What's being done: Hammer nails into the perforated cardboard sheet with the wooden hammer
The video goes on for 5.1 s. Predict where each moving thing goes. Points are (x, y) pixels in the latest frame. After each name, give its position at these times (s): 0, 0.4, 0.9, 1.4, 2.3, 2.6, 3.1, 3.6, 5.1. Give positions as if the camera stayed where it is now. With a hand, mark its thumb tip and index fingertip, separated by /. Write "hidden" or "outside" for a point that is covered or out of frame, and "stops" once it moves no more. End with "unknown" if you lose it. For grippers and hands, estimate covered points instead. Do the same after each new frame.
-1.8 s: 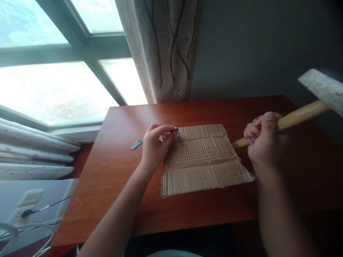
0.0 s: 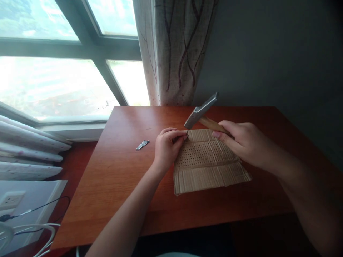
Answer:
wooden-handled hammer: (211, 124) (211, 125) (210, 127) (206, 128) (259, 113) (284, 116) (288, 118) (287, 116) (290, 119)
left hand: (184, 137)/(187, 135) (184, 137)/(187, 135) (185, 142)/(185, 130) (187, 142)/(183, 130) (186, 143)/(182, 129) (187, 142)/(183, 129) (183, 136)/(180, 124) (143, 141)/(143, 142) (141, 144)/(140, 145)
right hand: (211, 134)/(225, 142) (211, 136)/(225, 143) (212, 136)/(223, 143) (210, 136)/(219, 143) (241, 118)/(246, 127) (262, 112)/(257, 127) (261, 114)/(263, 133) (262, 113)/(262, 130) (263, 115)/(264, 133)

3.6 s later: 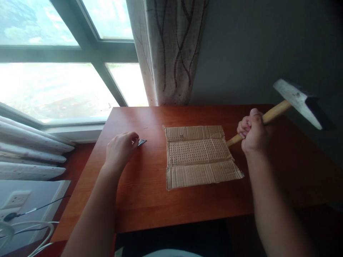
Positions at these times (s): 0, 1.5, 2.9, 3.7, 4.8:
wooden-handled hammer: (276, 112) (278, 115) (282, 117) stops
small steel nail: hidden (138, 144) (177, 132) stops
left hand: (139, 140)/(140, 141) (137, 143)/(137, 144) (177, 134)/(175, 133) stops

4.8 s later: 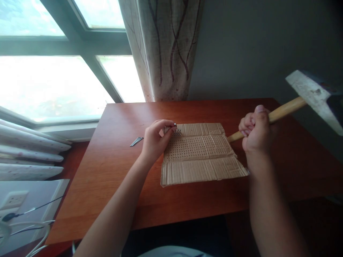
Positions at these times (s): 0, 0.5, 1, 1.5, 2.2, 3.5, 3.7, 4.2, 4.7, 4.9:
wooden-handled hammer: (286, 110) (284, 109) (231, 109) (197, 114) (197, 114) (196, 119) (196, 114) (195, 115) (191, 123) (192, 122)
left hand: (174, 129)/(175, 128) (176, 129)/(177, 129) (174, 130)/(176, 129) (174, 130)/(177, 129) (174, 130)/(177, 129) (178, 137)/(177, 129) stops
right hand: (259, 105)/(257, 126) (258, 105)/(258, 126) (220, 114)/(230, 124) (198, 122)/(213, 130) (195, 123)/(214, 131) (194, 126)/(211, 134) (195, 124)/(213, 132) (195, 126)/(211, 134) (193, 130)/(206, 138) (193, 130)/(206, 138)

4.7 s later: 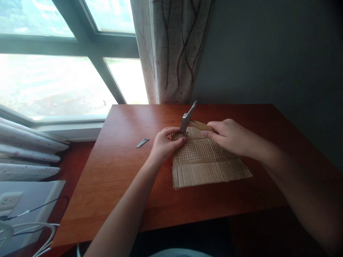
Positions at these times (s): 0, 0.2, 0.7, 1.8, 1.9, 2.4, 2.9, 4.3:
wooden-handled hammer: (200, 126) (202, 125) (232, 107) (282, 110) (284, 109) (282, 111) (282, 110) (289, 111)
small steel nail: hidden hidden hidden hidden hidden hidden (141, 142) (182, 126)
left hand: (187, 139)/(184, 131) (187, 139)/(184, 131) (186, 139)/(184, 132) (143, 137)/(143, 137) (142, 141)/(141, 142) (143, 142)/(142, 143) (141, 141)/(141, 141) (182, 131)/(179, 126)
right hand: (202, 133)/(215, 140) (202, 133)/(215, 140) (223, 115)/(235, 124) (260, 107)/(261, 125) (260, 107)/(261, 124) (257, 108)/(259, 125) (257, 109)/(259, 125) (265, 109)/(263, 124)

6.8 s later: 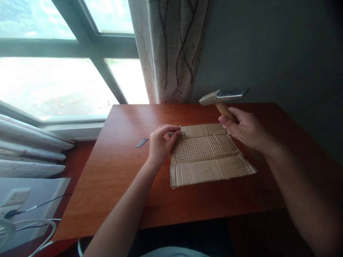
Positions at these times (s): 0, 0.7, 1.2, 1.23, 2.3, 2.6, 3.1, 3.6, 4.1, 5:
wooden-handled hammer: (225, 111) (199, 122) (200, 118) (200, 118) (196, 124) (197, 124) (203, 121) (201, 118) (197, 122) (194, 124)
left hand: (179, 132)/(179, 131) (177, 132)/(179, 132) (177, 132)/(179, 131) (177, 132)/(179, 131) (178, 133)/(179, 132) (179, 134)/(179, 131) (180, 138)/(177, 129) (183, 142)/(180, 129) stops
right hand: (220, 118)/(232, 124) (198, 129)/(213, 137) (198, 125)/(217, 132) (198, 125)/(216, 133) (196, 131)/(211, 138) (197, 131)/(213, 139) (201, 129)/(216, 137) (199, 127)/(217, 135) (196, 129)/(211, 136) (193, 131)/(208, 138)

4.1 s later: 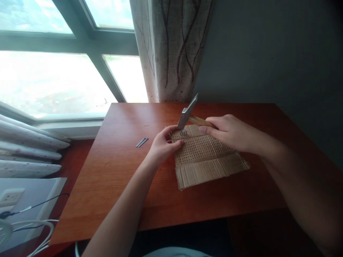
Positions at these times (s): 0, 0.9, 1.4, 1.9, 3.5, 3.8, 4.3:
wooden-handled hammer: (200, 122) (198, 124) (211, 117) (223, 113) (245, 103) (289, 110) (284, 110)
left hand: (184, 142)/(182, 129) (186, 142)/(182, 129) (185, 142)/(182, 127) (184, 143)/(181, 126) (169, 127)/(165, 118) (145, 132)/(144, 130) (143, 140)/(142, 141)
right hand: (200, 129)/(215, 136) (196, 131)/(211, 138) (208, 124)/(222, 134) (220, 120)/(230, 129) (242, 108)/(247, 119) (263, 103)/(260, 121) (263, 105)/(260, 123)

